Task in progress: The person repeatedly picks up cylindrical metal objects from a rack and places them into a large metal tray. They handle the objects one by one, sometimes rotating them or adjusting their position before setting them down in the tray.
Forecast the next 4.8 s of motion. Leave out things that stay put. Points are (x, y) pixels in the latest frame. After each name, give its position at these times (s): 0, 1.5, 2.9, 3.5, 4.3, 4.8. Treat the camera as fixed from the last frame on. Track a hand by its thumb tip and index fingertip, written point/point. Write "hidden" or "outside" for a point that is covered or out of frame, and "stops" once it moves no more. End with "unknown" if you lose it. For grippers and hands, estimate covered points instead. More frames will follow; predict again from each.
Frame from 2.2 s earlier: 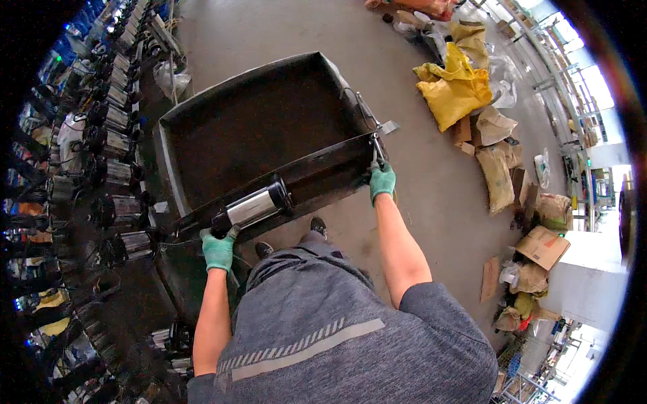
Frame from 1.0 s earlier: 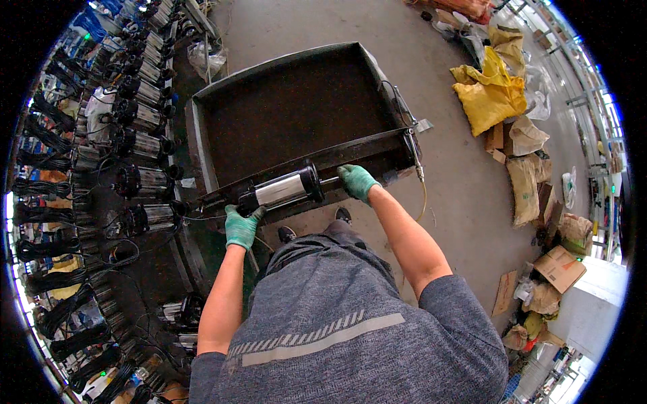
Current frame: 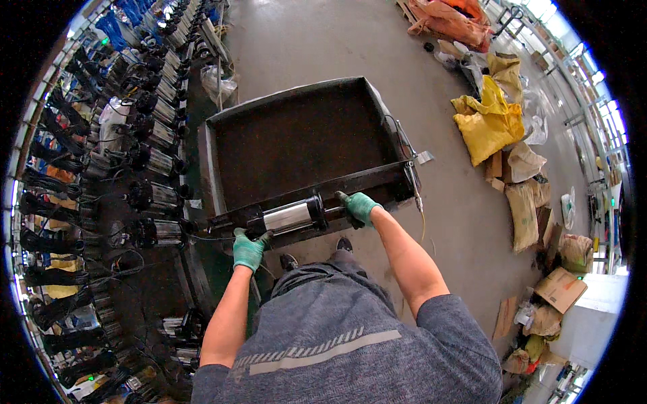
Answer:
metal pneumatic tool with yellow hose: (414, 188) (414, 188) (414, 188) (409, 178) (369, 227) (368, 227)
right hand: (337, 193)/(341, 211) (347, 206)/(344, 201) (342, 207)/(340, 203) (402, 189)/(416, 186) (355, 196)/(349, 201) (352, 195)/(349, 200)

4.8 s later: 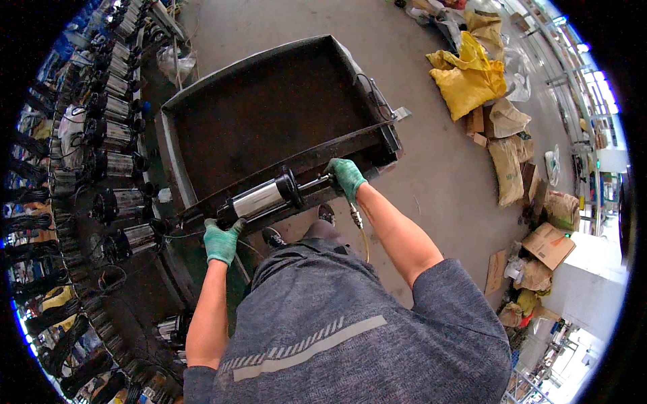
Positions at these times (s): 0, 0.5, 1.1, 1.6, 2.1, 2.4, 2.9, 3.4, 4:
steel cylindrical pump motor with black ends and cable: (258, 201) (257, 200) (261, 197) (260, 199) (265, 198) stops
metal pneumatic tool with yellow hose: (349, 200) (350, 198) (400, 148) (390, 148) stops
left hand: (243, 221)/(218, 219) (242, 221)/(217, 218) (245, 218)/(219, 216) (197, 220)/(191, 211) (191, 225)/(193, 210) (193, 215)/(193, 208) (199, 222)/(203, 218) (211, 216)/(218, 218) (206, 216)/(217, 218)
right hand: (328, 165)/(326, 171) (333, 169)/(328, 167) (389, 129)/(394, 124) (265, 168)/(271, 157) (272, 163)/(281, 161) (276, 159)/(283, 154) stops

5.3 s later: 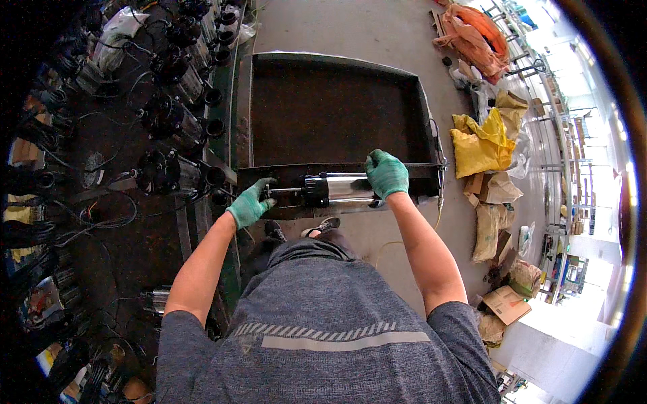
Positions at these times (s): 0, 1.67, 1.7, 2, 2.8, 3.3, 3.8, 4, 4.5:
left hand: (276, 197)/(277, 177) (269, 201)/(268, 189) (269, 201)/(267, 189) (275, 194)/(267, 201) (269, 185)/(270, 190) (276, 197)/(279, 193) (277, 192)/(269, 199) (277, 198)/(272, 193) (269, 196)/(273, 190)

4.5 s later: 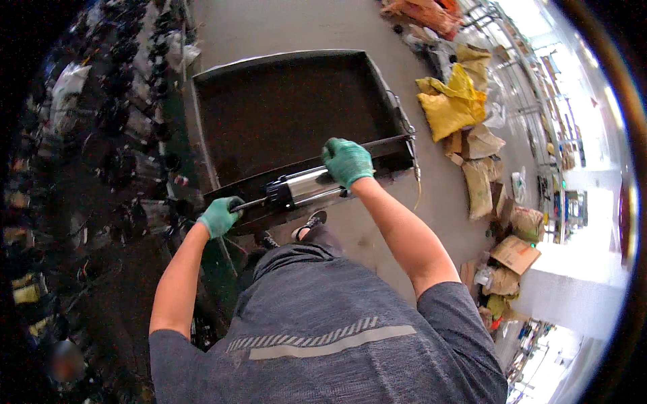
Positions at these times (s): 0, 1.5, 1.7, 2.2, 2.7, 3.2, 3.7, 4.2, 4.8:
metal pneumatic tool with yellow hose: (414, 159) (414, 159) (413, 160) (360, 170) (253, 244) (228, 244) stops
left hand: (241, 211)/(243, 205) (200, 229)/(199, 224) (212, 247)/(211, 242) (300, 202)/(281, 184) (208, 214)/(220, 218) (211, 202)/(219, 212) (216, 203)/(222, 213) stops
right hand: (326, 149)/(332, 150) (389, 146)/(392, 141) (413, 169)/(422, 168) (354, 196)/(351, 187) (325, 196)/(319, 184) (326, 166)/(325, 161) stops

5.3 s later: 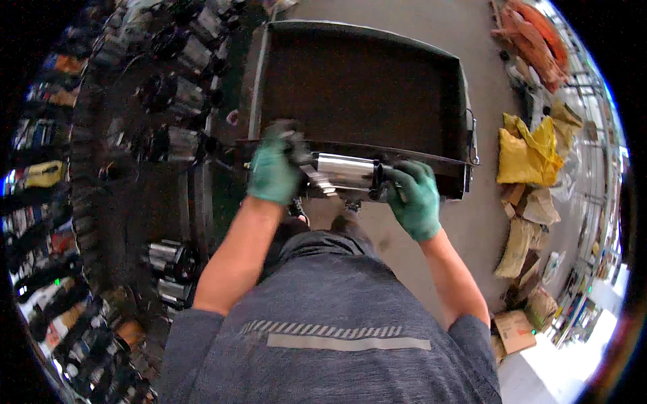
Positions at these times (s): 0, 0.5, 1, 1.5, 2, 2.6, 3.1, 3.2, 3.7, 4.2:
steel cylindrical pump motor with black ends and cable: (346, 172) (346, 172) (346, 172) (346, 172) (345, 172) (390, 111) (356, 108) (353, 106) (346, 102) (353, 104)
metal pneumatic tool with yellow hose: (311, 173) (465, 203) (462, 188) (467, 186) (467, 186) (467, 186) hidden hidden hidden hidden
left hand: (290, 132)/(296, 132) (409, 204)/(411, 195) (244, 229)/(242, 222) (232, 173)/(233, 158) (223, 195)/(212, 191) (293, 121)/(284, 121) (285, 118)/(279, 124) (284, 118)/(278, 124) (281, 117)/(274, 126) (278, 116)/(269, 122)
right hand: (392, 185)/(393, 170) (456, 223)/(458, 224) (452, 201)/(452, 205) (405, 184)/(411, 166) (379, 163)/(380, 159) (420, 108)/(420, 94) (385, 111)/(388, 98) (381, 109)/(384, 96) (417, 129)/(420, 123) (437, 134)/(439, 136)

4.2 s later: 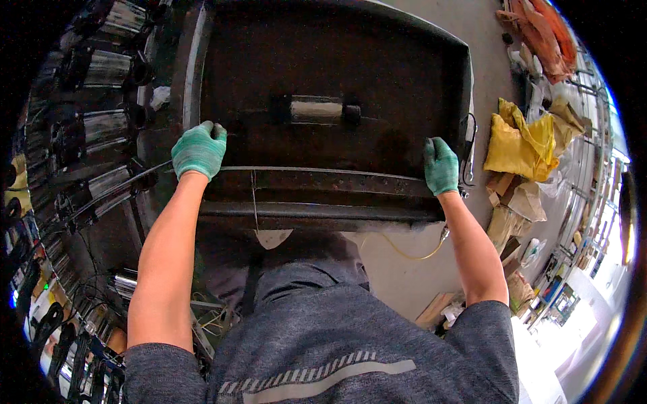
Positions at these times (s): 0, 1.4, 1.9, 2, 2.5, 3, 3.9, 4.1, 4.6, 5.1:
steel cylindrical pump motor with black ends and cable: (316, 109) (317, 110) (317, 110) (318, 110) (317, 111) (317, 110) (317, 109) (319, 110) (331, 111) (342, 119)
left hand: (220, 125)/(212, 131) (218, 126)/(210, 135) (218, 126)/(211, 134) (219, 126)/(212, 135) (219, 125)/(211, 135) (218, 125)/(210, 134) (218, 126)/(210, 134) (217, 125)/(209, 132) (300, 114)/(295, 102) (344, 107)/(335, 106)

